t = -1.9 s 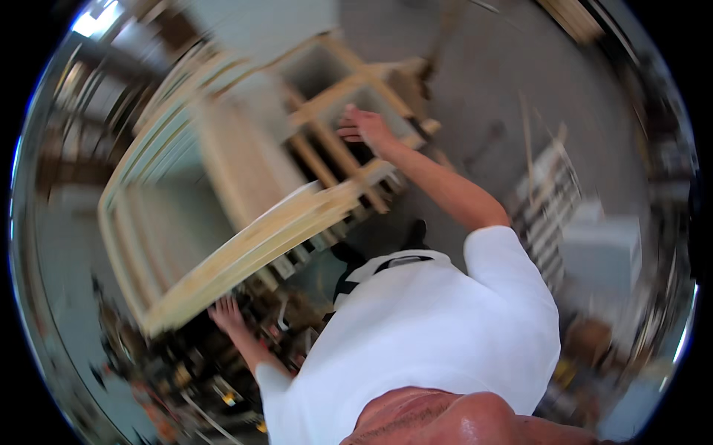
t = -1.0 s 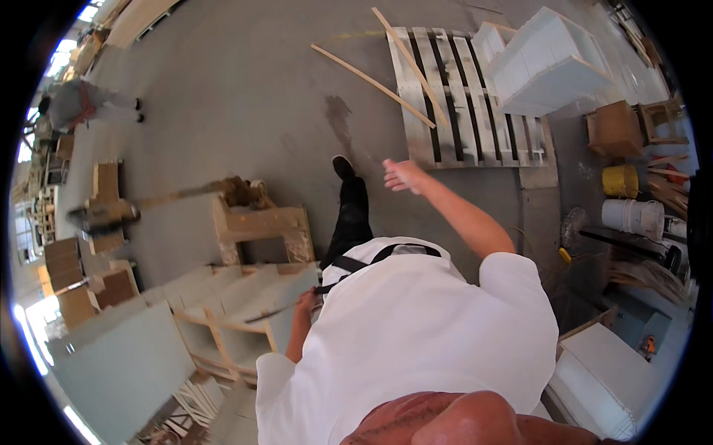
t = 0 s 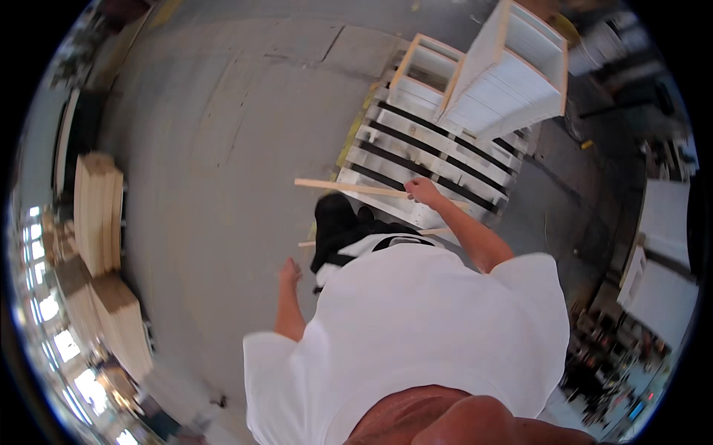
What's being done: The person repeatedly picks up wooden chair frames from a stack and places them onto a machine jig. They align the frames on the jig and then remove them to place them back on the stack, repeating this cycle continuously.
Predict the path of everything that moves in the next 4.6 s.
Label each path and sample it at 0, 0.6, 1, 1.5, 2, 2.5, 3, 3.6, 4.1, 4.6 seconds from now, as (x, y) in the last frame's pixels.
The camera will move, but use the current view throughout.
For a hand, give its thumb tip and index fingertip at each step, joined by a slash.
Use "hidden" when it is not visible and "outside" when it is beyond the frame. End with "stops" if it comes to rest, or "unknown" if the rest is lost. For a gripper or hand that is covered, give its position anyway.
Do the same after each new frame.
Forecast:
stack of white-edged wooden frames: (424, 78) (424, 78) (428, 77) (419, 71) (401, 60) (386, 70) (412, 204) (519, 382) (569, 419) outside
left hand: (288, 253)/(293, 256) (353, 37)/(343, 43) (426, 39)/(423, 51) (413, 46)/(409, 55) (378, 43)/(377, 52) (368, 42)/(367, 52) (429, 134)/(427, 145) (562, 347)/(554, 355) (600, 402)/(593, 408) (605, 435)/(601, 438)
right hand: (406, 183)/(408, 190) (396, 177)/(389, 179) (420, 124)/(416, 122) (419, 114)/(416, 112) (420, 105)/(417, 103) (400, 122)/(397, 118) (404, 264)/(405, 252) (457, 402)/(461, 392) outside outside

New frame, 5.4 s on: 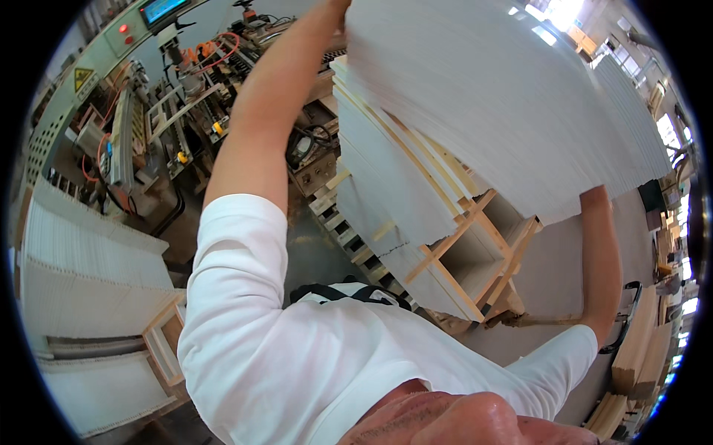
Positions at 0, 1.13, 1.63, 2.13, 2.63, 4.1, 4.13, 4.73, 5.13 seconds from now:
stack of white-edged wooden frames: (485, 106) (235, 31) stops
wooden chair frame: (184, 111) (184, 111) (183, 106) (190, 122) (201, 158) (243, 295) (244, 295) (252, 299) (253, 316)
wooden chair frame: hidden outside (200, 92) (173, 101) (178, 127) (169, 105) (169, 105) (180, 111) (173, 112)
left hand: outside (186, 121)/(192, 123) (182, 116)/(190, 114) (191, 134)/(197, 133) (215, 175)/(219, 172) (248, 310)/(250, 308) (248, 310)/(250, 308) (257, 317)/(260, 315) (261, 338)/(260, 336)
right hand: (624, 140)/(613, 131) outside (207, 103)/(200, 92) (205, 108)/(199, 101) (212, 136)/(208, 131) (193, 111)/(194, 110) stops

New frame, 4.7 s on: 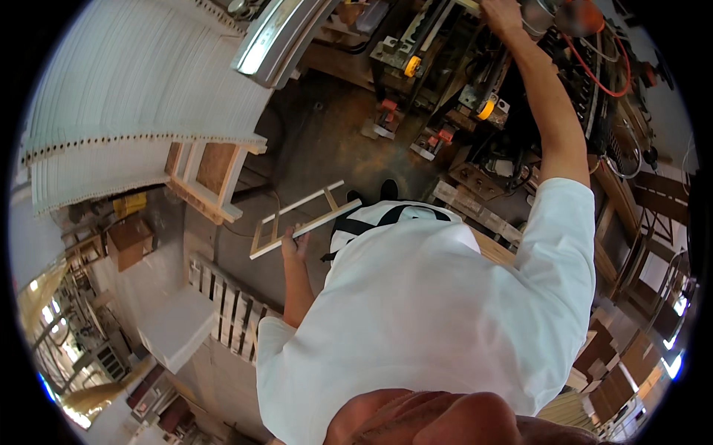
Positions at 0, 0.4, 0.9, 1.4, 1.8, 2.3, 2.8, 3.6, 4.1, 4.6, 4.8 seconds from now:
wooden chair frame: (301, 220) (285, 238) (271, 264) (211, 298) (186, 220) (202, 175) stops
wooden chair frame: (474, 6) outside outside outside outside hidden hidden outside stops
left hand: (289, 227)/(293, 225) (272, 247)/(274, 243) (258, 274)/(262, 271) (214, 326)/(219, 319) (173, 245)/(179, 235) (200, 186)/(193, 194) (238, 179)/(233, 180) (232, 183)/(227, 175) (289, 203)/(286, 186) (461, 67)/(460, 75) (471, 21)/(471, 33)
right hand: (482, 13)/(484, 11) (481, 11)/(485, 6) (486, 11)/(488, 9) (486, 10)/(492, 1) outside (386, 194)/(393, 186) (406, 233)/(415, 228) outside unknown

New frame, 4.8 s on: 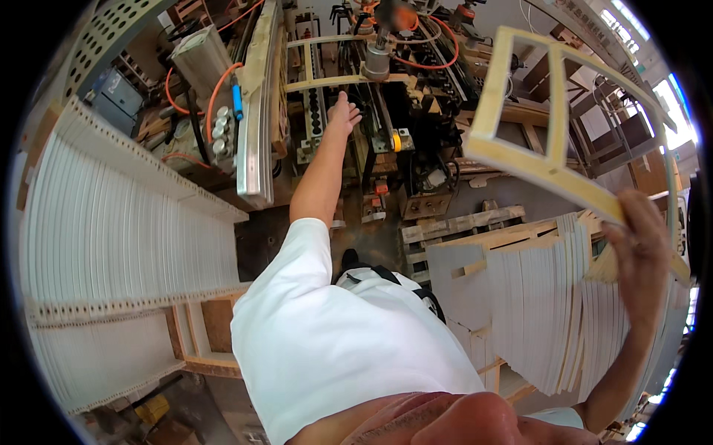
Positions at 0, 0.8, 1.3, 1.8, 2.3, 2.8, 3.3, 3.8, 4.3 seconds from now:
wooden chair frame: (334, 61) (340, 88) (353, 155) (351, 262) (321, 283) (317, 292) (315, 311) (310, 342) (295, 386)
wooden chair frame: (579, 133) (444, 103) (381, 138) (347, 128) (339, 102) (330, 66) (319, 63) (318, 63) (326, 62)
left hand: (341, 92)/(345, 102) (336, 109)/(344, 109) (370, 189)/(372, 184) (341, 279)/(347, 275) (319, 294)/(323, 294) (313, 306)/(316, 303) (310, 323)/(311, 322) (312, 361)/(312, 357) (310, 409)/(308, 407)
right hand: (615, 226)/(621, 193) (462, 161)/(461, 142) (394, 172)/(391, 157) (355, 163)/(353, 150) (354, 129)/(355, 124) (345, 90)/(346, 89) (342, 81)/(343, 81) stops

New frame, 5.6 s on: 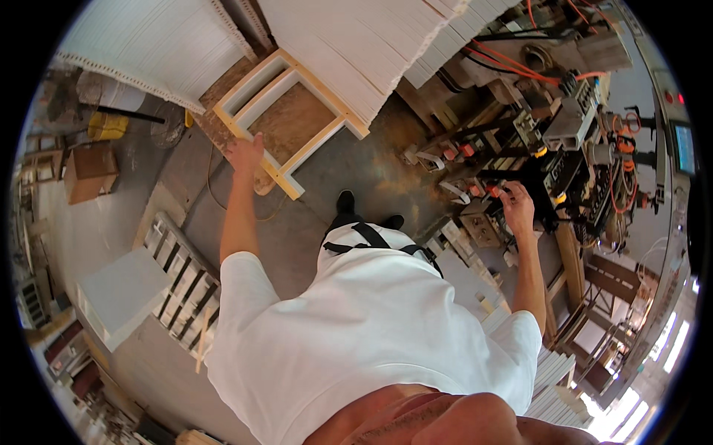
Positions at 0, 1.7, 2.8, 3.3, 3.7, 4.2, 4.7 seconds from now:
wooden chair frame: hidden (590, 126) (581, 116) (571, 136) (562, 169) (517, 218) (444, 196)
wooden chair frame: hidden (591, 424) (603, 262) (588, 268) (583, 251) (569, 172) (571, 140)
left hand: (257, 134)/(242, 138) (560, 140)/(554, 140) (565, 108)/(560, 112) (550, 133)/(547, 134) (536, 172)/(537, 176) (473, 220)/(475, 221) (419, 188)/(419, 189)
right hand: (503, 192)/(507, 184) outside (581, 309)/(595, 304) (561, 312)/(574, 308) (556, 298)/(567, 293) (545, 205)/(553, 200) (553, 173)/(559, 167)

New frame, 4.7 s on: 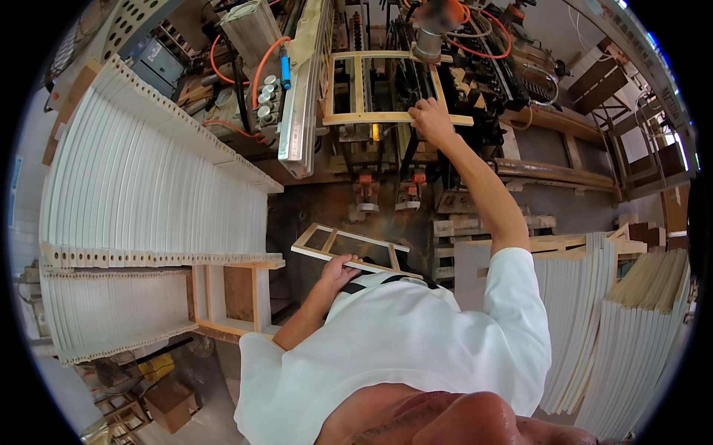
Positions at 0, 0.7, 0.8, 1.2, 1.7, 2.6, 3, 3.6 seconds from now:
wooden chair frame: (356, 251) (361, 248) (362, 247) (366, 241) (360, 234) (288, 334) (217, 355) (197, 329)
wooden chair frame: (388, 87) (377, 48) (376, 44) (370, 43) (372, 45) (378, 43) (383, 67) hidden
left hand: (349, 255)/(351, 255) (352, 260)/(353, 259) (353, 260)/(354, 259) (356, 256)/(357, 256) (358, 258)/(360, 255) (345, 326)/(342, 321) (248, 357)/(248, 347) (248, 310)/(241, 313)
right hand: (417, 123)/(414, 112) (400, 75)/(400, 74) (399, 69)/(399, 68) (396, 66)/(395, 64) (395, 61)/(395, 62) (398, 58)/(397, 51) (344, 105)/(346, 92) (416, 237)/(416, 227)

